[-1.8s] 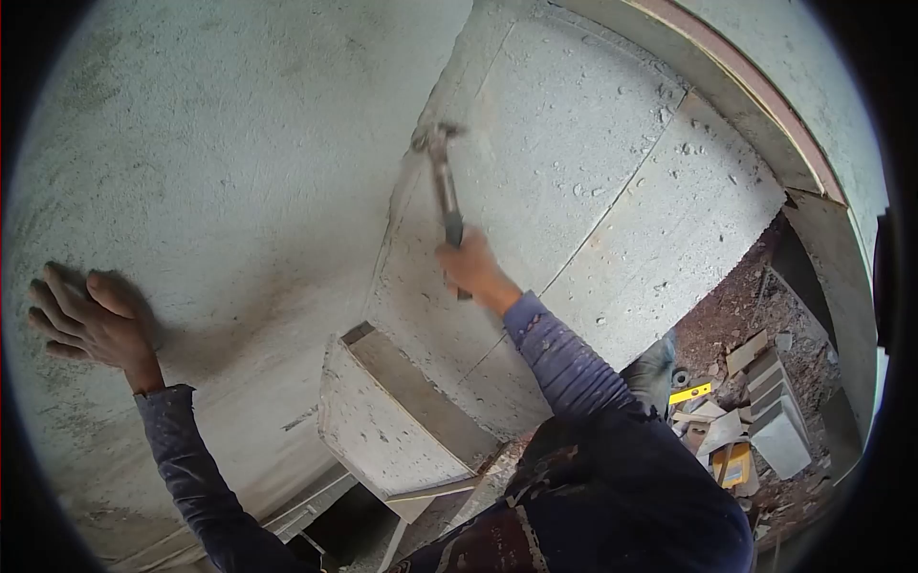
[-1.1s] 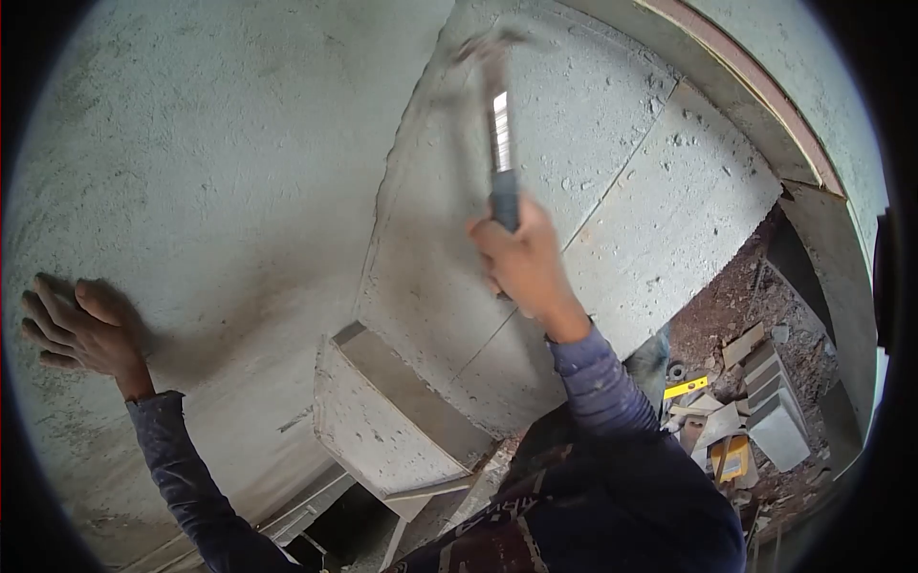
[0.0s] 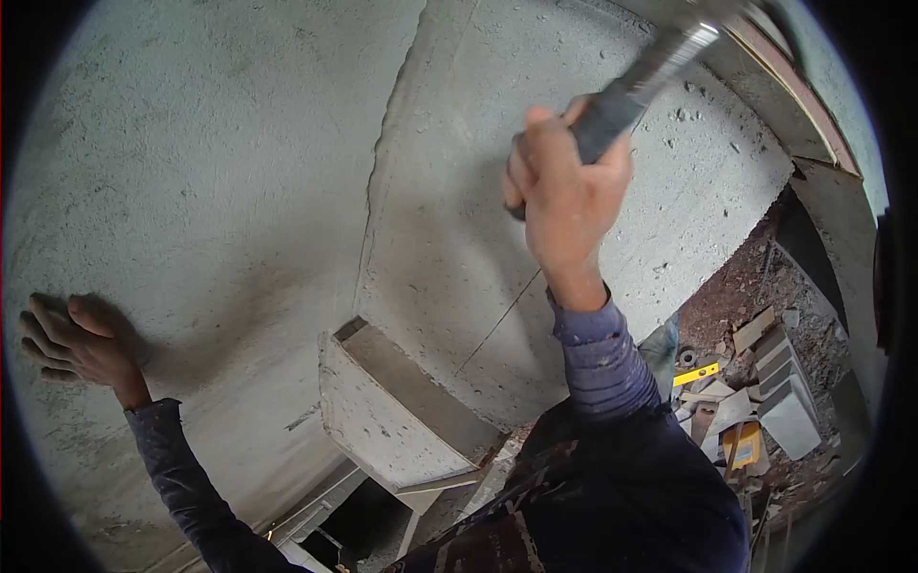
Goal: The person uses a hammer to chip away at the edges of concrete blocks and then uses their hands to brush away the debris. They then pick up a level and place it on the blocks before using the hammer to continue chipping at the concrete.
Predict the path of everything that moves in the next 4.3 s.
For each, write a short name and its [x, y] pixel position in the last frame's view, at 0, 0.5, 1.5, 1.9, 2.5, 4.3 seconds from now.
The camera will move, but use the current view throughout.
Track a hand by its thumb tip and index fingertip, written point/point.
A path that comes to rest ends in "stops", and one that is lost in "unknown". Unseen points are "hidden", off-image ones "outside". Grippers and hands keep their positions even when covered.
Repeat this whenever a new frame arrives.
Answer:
steel claw hammer with dark grey grip: [638, 86] [611, 90] [702, 133] [475, 176] [601, 131] [456, 219]
right hand: [517, 123]/[536, 131] [480, 142]/[497, 146] [600, 137]/[616, 155] [451, 239]/[464, 236] [530, 163]/[547, 168] [440, 275]/[450, 268]

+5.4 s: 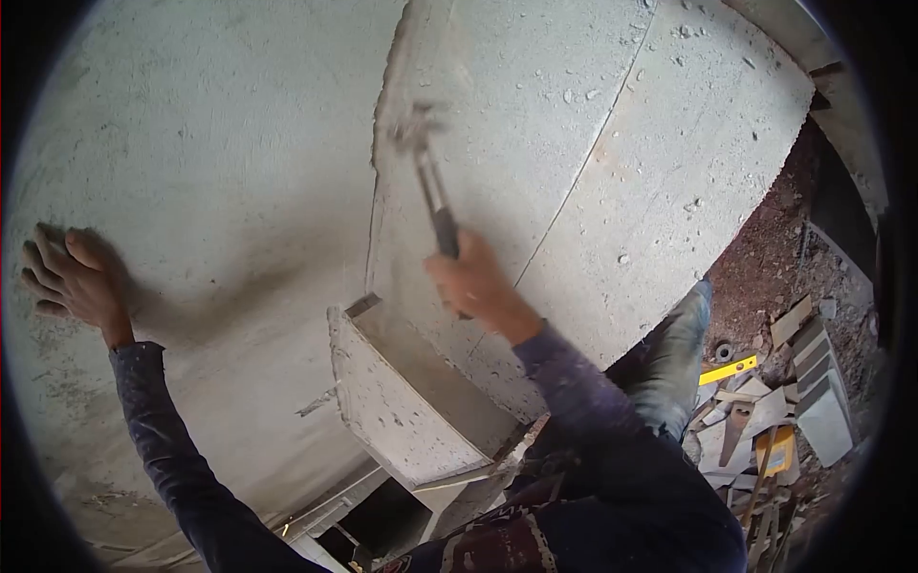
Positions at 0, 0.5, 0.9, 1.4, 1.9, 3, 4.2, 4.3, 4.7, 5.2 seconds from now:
steel claw hammer with dark grey grip: [438, 203] [412, 235] [507, 197] [725, 124] [687, 56] [699, 42] [416, 172] [428, 184] [409, 182] [422, 179]
left hand: [81, 234]/[37, 230] [77, 229]/[37, 222] [73, 229]/[35, 233] [72, 232]/[46, 241] [73, 233]/[44, 242] [75, 236]/[46, 246] [80, 226]/[41, 231] [80, 226]/[41, 230] [77, 228]/[38, 226] [79, 227]/[35, 237]
right hand: [430, 260]/[438, 251] [404, 276]/[412, 270] [447, 238]/[459, 233] [554, 90]/[556, 89] [529, 51]/[545, 60] [524, 41]/[539, 52] [412, 201]/[430, 193] [427, 224]/[437, 217] [416, 205]/[433, 199] [431, 200]/[447, 196]

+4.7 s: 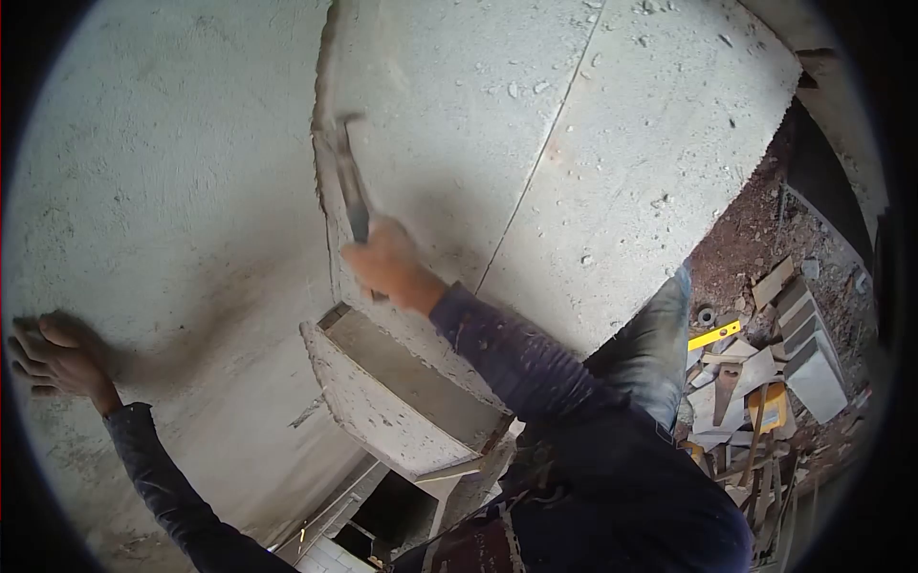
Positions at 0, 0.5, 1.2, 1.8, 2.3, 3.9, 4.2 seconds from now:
steel claw hammer with dark grey grip: [354, 198] [367, 193] [381, 222] [416, 145] [387, 196] [387, 165] [573, 97]
right hand: [364, 221]/[381, 212] [380, 214]/[396, 206] [387, 280]/[397, 274] [390, 220]/[404, 212] [384, 256]/[395, 248] [389, 235]/[396, 223] [427, 141]/[451, 118]

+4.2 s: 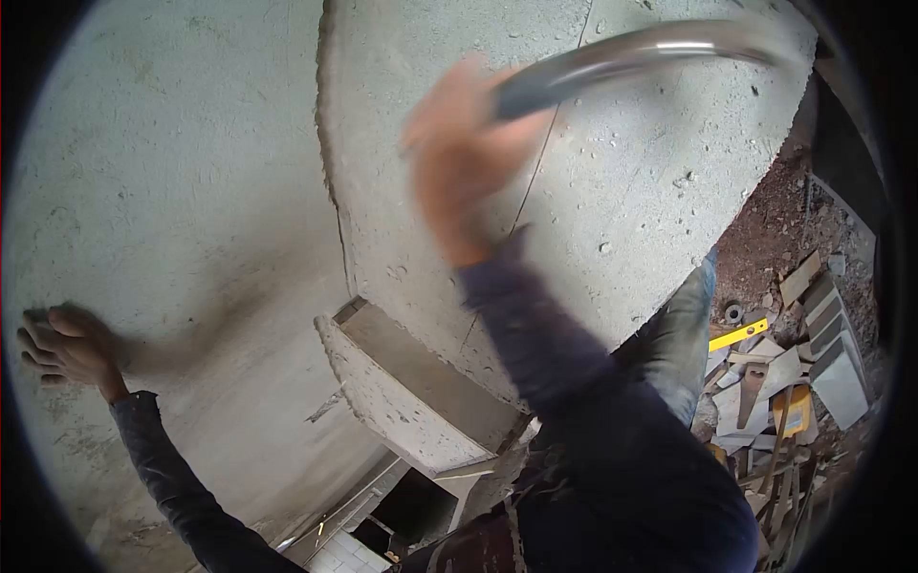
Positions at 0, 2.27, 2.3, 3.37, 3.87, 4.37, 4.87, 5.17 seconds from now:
steel claw hammer with dark grey grip: [581, 69] [381, 250] [383, 248] [375, 239] [366, 166] [374, 188] [361, 117] outside
right hand: [426, 122]/[452, 98] [383, 291]/[394, 273] [385, 289]/[397, 272] [378, 291]/[390, 285] [362, 226]/[377, 204] [380, 243]/[392, 233] [368, 152]/[381, 150] [410, 69]/[435, 62]

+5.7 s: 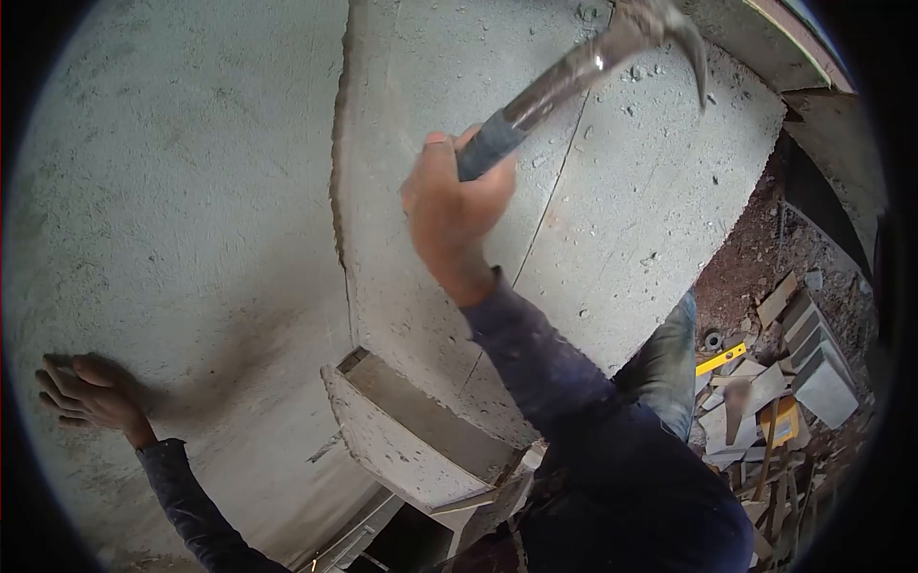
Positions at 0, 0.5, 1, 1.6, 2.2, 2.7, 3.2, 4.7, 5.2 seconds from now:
steel claw hammer with dark grey grip: [528, 110] [407, 113] [397, 153] [484, 311] hidden hidden hidden hidden hidden
left hand: [81, 358]/[43, 356] [77, 358]/[38, 356] [74, 357]/[38, 356] [65, 366]/[33, 359] [409, 380]/[374, 351] [545, 443]/[525, 437] [466, 400]/[451, 402] [388, 346]/[378, 364] [369, 341]/[364, 358]
right hand: [434, 143]/[446, 142] [405, 139]/[419, 135] [403, 211]/[404, 204] [508, 381]/[504, 350] unknown

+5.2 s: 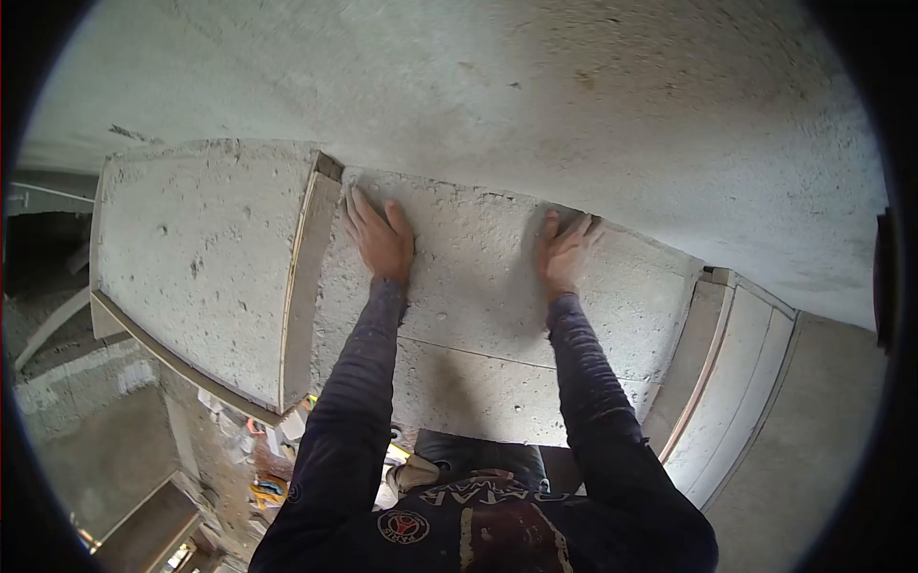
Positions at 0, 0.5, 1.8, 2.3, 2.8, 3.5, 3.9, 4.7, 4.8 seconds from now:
left hand: [390, 203]/[351, 188] [393, 183]/[364, 169] [348, 411]/[319, 418] [322, 384]/[319, 382] [338, 416]/[311, 399] [376, 407]/[364, 381] [486, 457]/[485, 435] [401, 419]/[381, 397] [387, 413]/[360, 395]
right hand: [552, 213]/[591, 211] [446, 208]/[479, 185] [376, 218]/[371, 192] [334, 347]/[321, 322] [395, 305]/[402, 276] [378, 411]/[369, 392] [497, 466]/[495, 451] [585, 517]/[590, 511] [597, 522]/[607, 516]

